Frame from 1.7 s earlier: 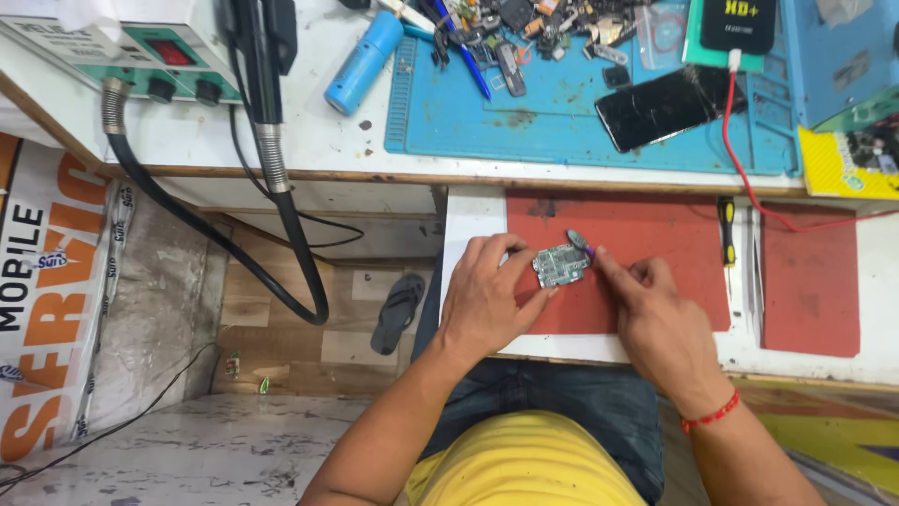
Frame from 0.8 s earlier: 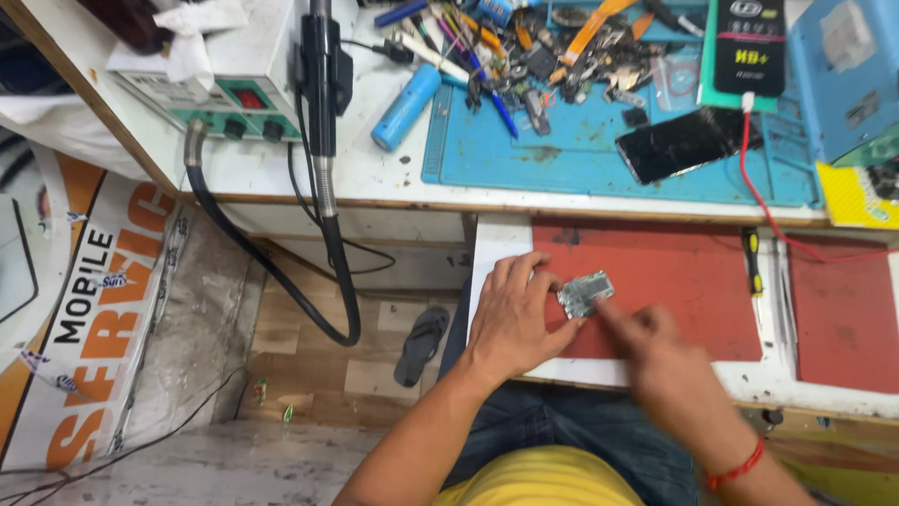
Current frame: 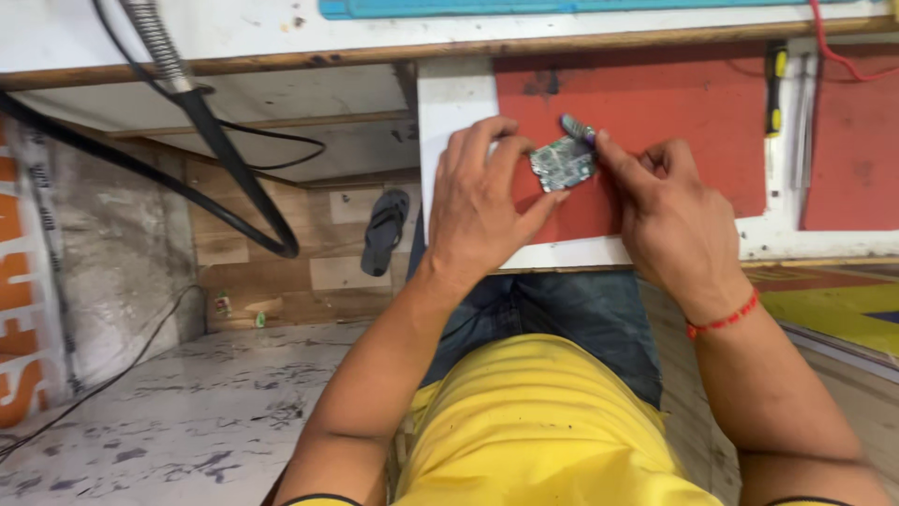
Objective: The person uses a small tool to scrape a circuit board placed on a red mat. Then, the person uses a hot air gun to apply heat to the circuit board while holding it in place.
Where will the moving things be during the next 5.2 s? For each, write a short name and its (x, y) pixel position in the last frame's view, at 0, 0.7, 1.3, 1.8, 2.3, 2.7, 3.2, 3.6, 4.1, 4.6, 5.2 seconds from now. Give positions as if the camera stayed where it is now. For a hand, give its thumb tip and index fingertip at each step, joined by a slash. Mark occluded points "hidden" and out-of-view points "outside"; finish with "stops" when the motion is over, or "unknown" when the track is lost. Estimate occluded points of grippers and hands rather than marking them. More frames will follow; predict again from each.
small green circuit board: (563, 164) (569, 152) (567, 148) (571, 150) (579, 152) (578, 151) (583, 151) (580, 155) (578, 145) (585, 140) (589, 146)
purple toothbrush: (587, 136) (564, 171) (569, 165) (569, 165) (568, 181) (601, 133) (594, 155) (606, 142) (590, 151) (604, 132) (619, 114)
left hand: (558, 200)/(528, 148) (553, 193)/(532, 153) (553, 191)/(533, 139) (554, 192)/(534, 145) (561, 196)/(539, 152) (564, 186)/(540, 140) (563, 191)/(547, 146) (564, 194)/(545, 148) (564, 185)/(544, 136) (572, 178)/(550, 130) (576, 184)/(553, 136)
right hand: (624, 188)/(599, 139) (615, 230)/(577, 162) (611, 211)/(580, 161) (617, 216)/(585, 156) (620, 223)/(586, 174) (651, 198)/(613, 139) (645, 217)/(611, 155) (651, 205)/(620, 151) (643, 195)/(601, 140) (656, 186)/(616, 132) (666, 175)/(631, 123)

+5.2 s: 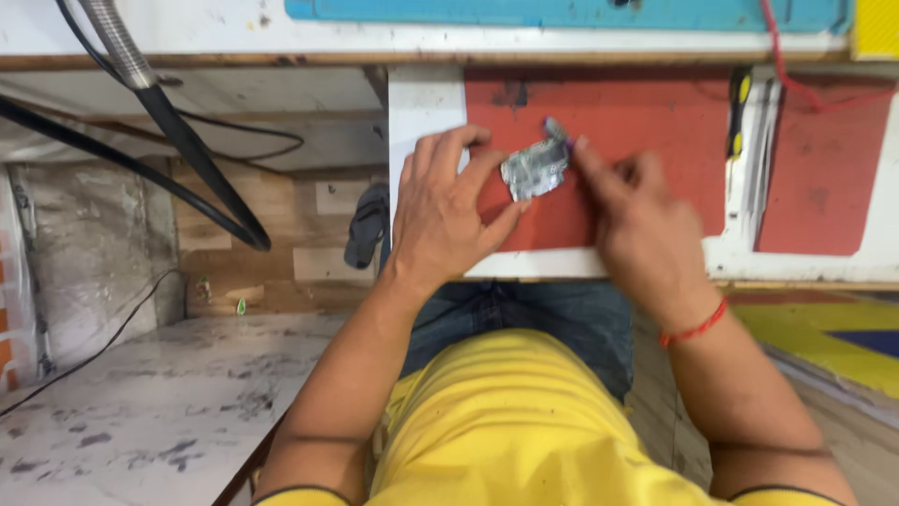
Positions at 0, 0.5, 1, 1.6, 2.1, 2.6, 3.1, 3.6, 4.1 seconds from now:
small green circuit board: (535, 170) (527, 173) (524, 166) (526, 163) (526, 169) (532, 174) (535, 171) (548, 154) (544, 164)
purple toothbrush: (566, 139) (554, 160) (551, 168) (536, 185) (523, 192) (527, 197) (530, 183) (530, 189) (543, 185)
right hand: (610, 201)/(577, 149) (600, 222)/(563, 168) (598, 222)/(558, 167) (588, 229)/(548, 183) (577, 231)/(533, 186) (579, 240)/(541, 197) (587, 229)/(547, 184) (582, 237)/(547, 186) (598, 238)/(557, 183)

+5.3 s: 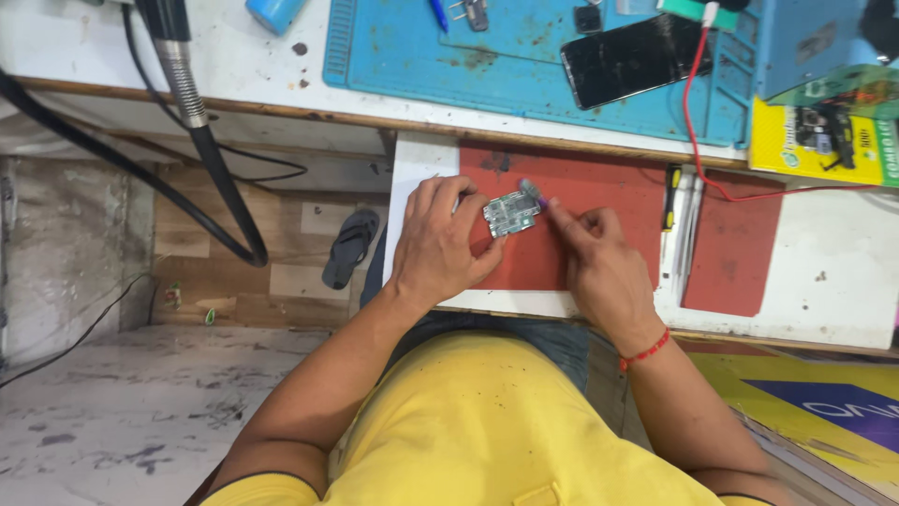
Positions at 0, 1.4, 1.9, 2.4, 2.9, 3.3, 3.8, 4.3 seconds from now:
purple toothbrush: (539, 200) (505, 222) (528, 201) (525, 191) (522, 192) (519, 208) (512, 211) (528, 203)
right hand: (578, 253)/(551, 208) (552, 267)/(514, 221) (561, 249)/(536, 210) (558, 246)/(531, 201) (558, 257)/(531, 206) (554, 254)/(525, 210) (541, 255)/(520, 213) (562, 260)/(535, 209)

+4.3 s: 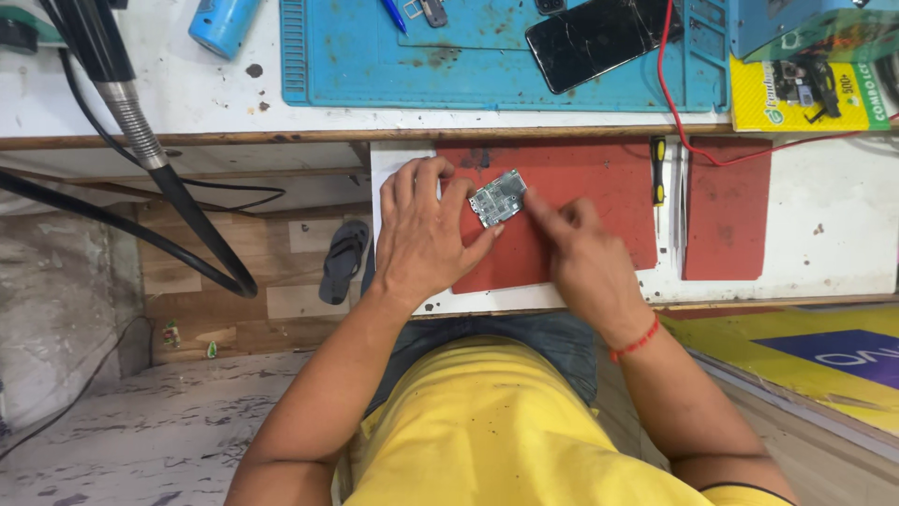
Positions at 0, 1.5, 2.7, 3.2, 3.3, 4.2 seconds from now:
right hand: (563, 246)/(528, 198) (555, 229)/(526, 182) stops

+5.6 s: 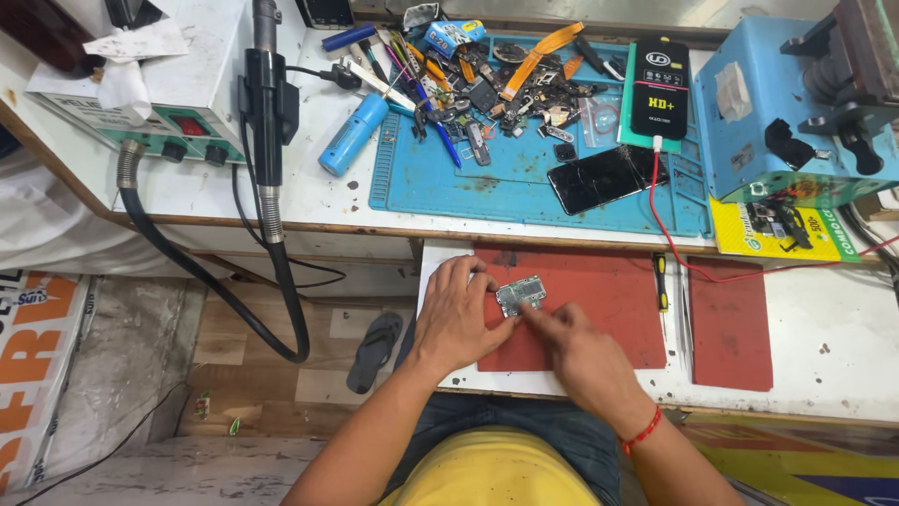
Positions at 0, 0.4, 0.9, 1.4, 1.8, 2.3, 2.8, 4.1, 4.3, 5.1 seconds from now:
purple toothbrush: (517, 304) (529, 286) (527, 288) (528, 291) (536, 291) (522, 300) (526, 304) (539, 295) (546, 280) (518, 300)
right hand: (561, 342)/(528, 302) (563, 326)/(537, 290) (563, 330)/(534, 289) (563, 334)/(535, 292) (568, 333)/(544, 298) (562, 342)/(531, 301) (558, 339)/(532, 303) (577, 341)/(546, 298) (577, 327)/(550, 285) (560, 337)/(525, 300)

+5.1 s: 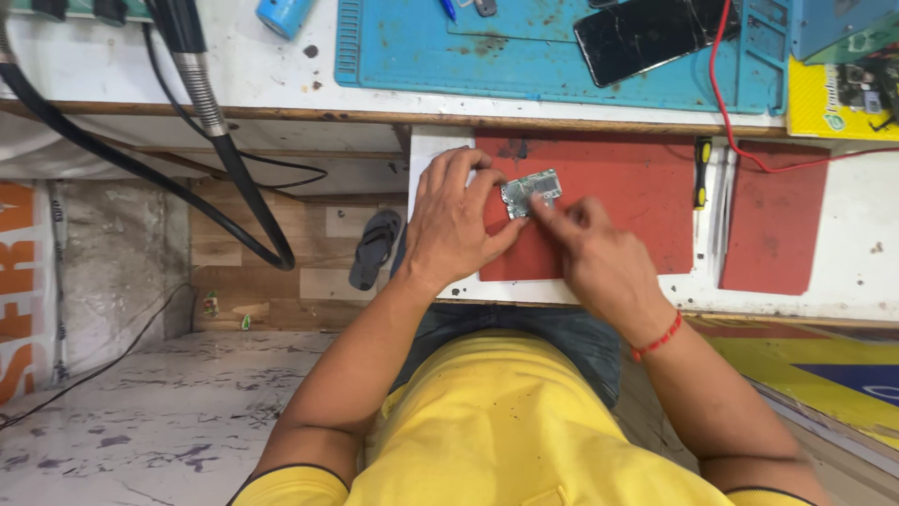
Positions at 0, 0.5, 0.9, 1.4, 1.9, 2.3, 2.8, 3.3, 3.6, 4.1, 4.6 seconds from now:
purple toothbrush: (527, 198) (529, 209) (541, 189) (531, 199) (538, 204) (553, 178) (547, 195) (524, 217) (540, 200) (562, 183) (688, 173)
left hand: (520, 223)/(499, 180) (516, 219)/(494, 180) (515, 219)/(492, 181) (514, 219)/(490, 171) (513, 221)/(496, 175) (517, 226)/(501, 181) (521, 228)/(506, 185) (517, 230)/(505, 187) (521, 229)/(505, 188) (520, 232)/(504, 188) (240, 54)/(165, 29)
right hand: (574, 240)/(535, 198) (580, 247)/(538, 205) (588, 233)/(548, 186) (580, 246)/(539, 199) (588, 251)/(550, 203) (589, 230)/(555, 184) (594, 238)/(556, 197) (583, 250)/(536, 210) (588, 238)/(549, 199) (603, 230)/(572, 185) (684, 208)/(697, 185)

